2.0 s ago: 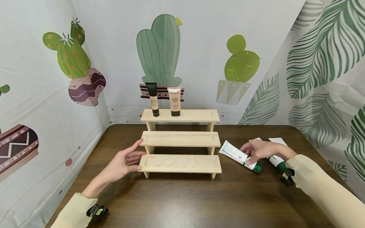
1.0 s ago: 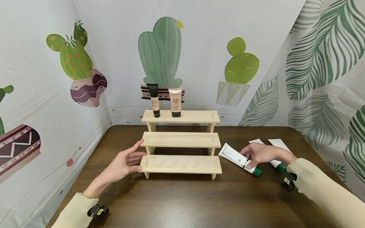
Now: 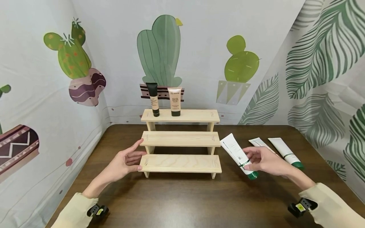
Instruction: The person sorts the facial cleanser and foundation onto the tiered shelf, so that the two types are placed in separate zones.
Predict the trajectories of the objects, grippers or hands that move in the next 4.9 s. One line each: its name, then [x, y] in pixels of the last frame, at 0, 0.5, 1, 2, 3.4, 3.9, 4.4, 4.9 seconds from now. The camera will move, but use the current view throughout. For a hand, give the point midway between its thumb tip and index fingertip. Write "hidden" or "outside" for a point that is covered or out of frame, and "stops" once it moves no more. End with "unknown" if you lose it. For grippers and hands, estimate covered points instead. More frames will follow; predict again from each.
white cleanser tube with green cap: [238, 156] [241, 152] [227, 151] [191, 133] [156, 120] [154, 121] stops
right hand: [243, 160] [245, 157] [230, 157] [190, 141] [155, 126] stops

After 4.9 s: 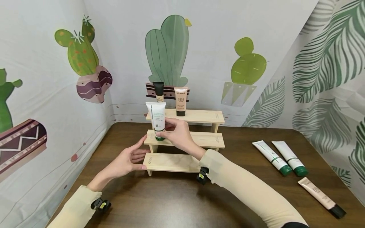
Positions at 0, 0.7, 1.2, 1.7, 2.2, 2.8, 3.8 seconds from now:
right hand: [158, 126] [192, 140] [227, 149] [248, 156] [263, 158] [285, 166] [322, 192]

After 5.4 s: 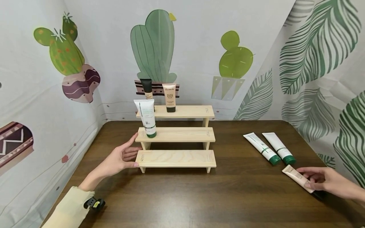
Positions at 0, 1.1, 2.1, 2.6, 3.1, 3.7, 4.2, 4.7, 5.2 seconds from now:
beige BB cream tube with black cap: [302, 181] [295, 182] [282, 175] [258, 156] [240, 140] [229, 130] [218, 115] [205, 102] [195, 98]
right hand: [302, 179] [298, 180] [285, 173] [262, 155] [242, 140] [231, 130] [219, 115] [207, 102] [196, 98]

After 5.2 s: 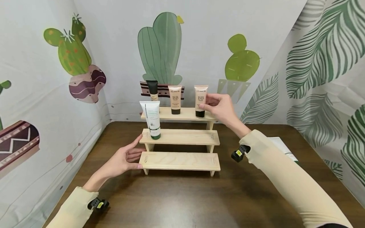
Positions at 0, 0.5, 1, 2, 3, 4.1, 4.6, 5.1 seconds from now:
right hand: [201, 101] [196, 100] [196, 100] [198, 101] [236, 122] [275, 157] [276, 154] [273, 153]

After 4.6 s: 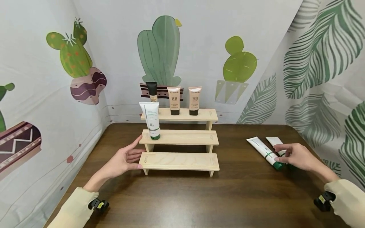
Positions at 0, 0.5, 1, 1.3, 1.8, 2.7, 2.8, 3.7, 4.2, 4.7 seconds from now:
white cleanser tube with green cap: [265, 153] [265, 152] [263, 152] [262, 152] [259, 153] [254, 157] [254, 157] [252, 157] [250, 158] [249, 158]
right hand: [275, 154] [272, 153] [269, 154] [268, 154] [265, 155] [260, 158] [260, 157] [256, 157] [255, 158] [253, 159]

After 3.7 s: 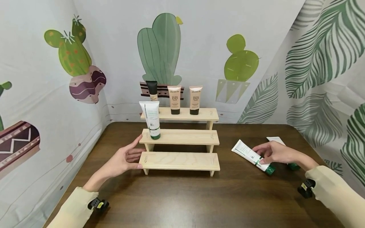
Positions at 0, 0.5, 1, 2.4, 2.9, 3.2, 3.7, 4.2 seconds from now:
white cleanser tube with green cap: [253, 157] [251, 158] [250, 158] [244, 151] [241, 143] [234, 137] [216, 129] [197, 124]
right hand: [257, 157] [256, 158] [254, 159] [249, 153] [245, 147] [237, 141] [217, 134] [197, 128]

